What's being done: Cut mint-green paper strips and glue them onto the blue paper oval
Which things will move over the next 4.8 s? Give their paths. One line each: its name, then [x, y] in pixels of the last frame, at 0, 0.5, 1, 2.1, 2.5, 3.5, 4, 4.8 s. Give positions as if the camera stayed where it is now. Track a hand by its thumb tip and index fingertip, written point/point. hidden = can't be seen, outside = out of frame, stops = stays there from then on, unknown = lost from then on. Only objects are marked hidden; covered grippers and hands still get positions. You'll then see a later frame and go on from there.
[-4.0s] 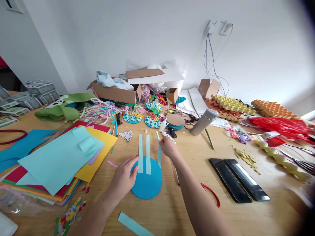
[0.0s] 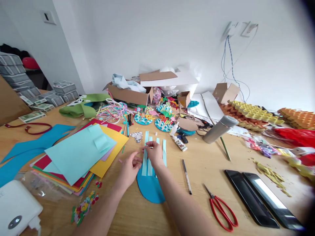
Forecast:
left hand: [140, 163]/[141, 152] [141, 165]/[147, 162] [142, 164]/[148, 161] [141, 168]/[148, 167] [140, 166]/[145, 161] [150, 175]/[155, 173] [150, 177]/[155, 176] [148, 177]/[155, 176]
right hand: [146, 146]/[147, 144] [147, 149]/[147, 146] [146, 149]/[145, 145] [160, 149]/[156, 146] [168, 174]/[159, 166] [164, 175]/[157, 170] stops

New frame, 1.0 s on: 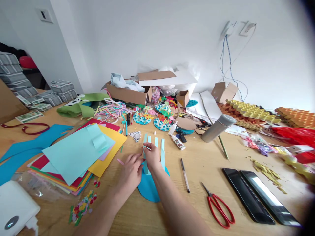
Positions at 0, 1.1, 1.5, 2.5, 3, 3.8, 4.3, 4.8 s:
left hand: [140, 164]/[147, 160] [139, 167]/[146, 167] [139, 165]/[144, 161] [148, 174]/[153, 172] [148, 176]/[154, 174] stops
right hand: [145, 148]/[144, 145] [158, 148]/[155, 145] [166, 173]/[158, 165] [162, 174]/[155, 169] [162, 175]/[155, 171] [162, 175]/[155, 171] [162, 176]/[156, 171] [169, 178]/[156, 172]

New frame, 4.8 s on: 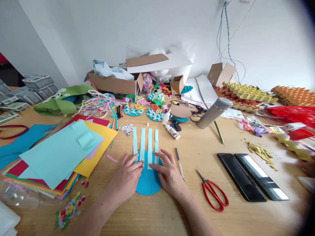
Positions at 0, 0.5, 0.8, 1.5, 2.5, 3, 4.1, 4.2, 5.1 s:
left hand: [140, 171]/[147, 169] [139, 171]/[146, 169] [140, 171]/[146, 169] [144, 174]/[148, 170] [152, 186]/[150, 172] stops
right hand: [162, 170]/[148, 166] [161, 171]/[147, 168] [162, 172]/[146, 168] [161, 170]/[146, 167] [160, 163]/[155, 159] unknown

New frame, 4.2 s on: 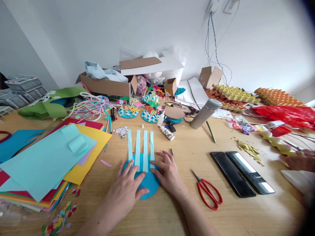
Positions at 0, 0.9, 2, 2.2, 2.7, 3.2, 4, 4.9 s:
left hand: [147, 190]/[145, 175] [147, 187]/[143, 175] [127, 170]/[134, 173] [129, 170]/[136, 168] [129, 172]/[135, 170] [130, 171]/[135, 169] [127, 169]/[135, 170] [122, 165]/[132, 167]
right hand: [154, 169]/[150, 163] [145, 169]/[135, 164] [149, 169]/[136, 165] stops

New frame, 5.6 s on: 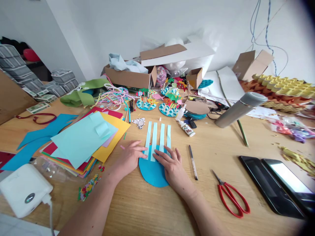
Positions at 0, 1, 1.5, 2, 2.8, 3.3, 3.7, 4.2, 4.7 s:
right hand: [167, 163]/[153, 156] [168, 163]/[153, 155] [175, 156]/[166, 148] [176, 154]/[171, 148] [168, 158]/[171, 147] [169, 157]/[171, 147] [164, 161]/[159, 158] [164, 161]/[159, 159] [162, 164]/[158, 164]

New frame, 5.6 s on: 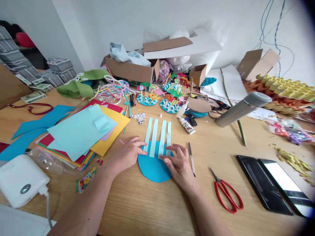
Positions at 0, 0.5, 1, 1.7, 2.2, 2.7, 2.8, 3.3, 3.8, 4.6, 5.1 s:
right hand: [165, 158]/[159, 158] [190, 147]/[189, 142] [185, 152]/[185, 143] [180, 159]/[166, 158] [174, 162]/[157, 159] [173, 161]/[156, 156] [171, 161]/[154, 154] [166, 160]/[151, 155] [188, 152]/[180, 140] [190, 151]/[194, 143] [188, 154]/[194, 144]

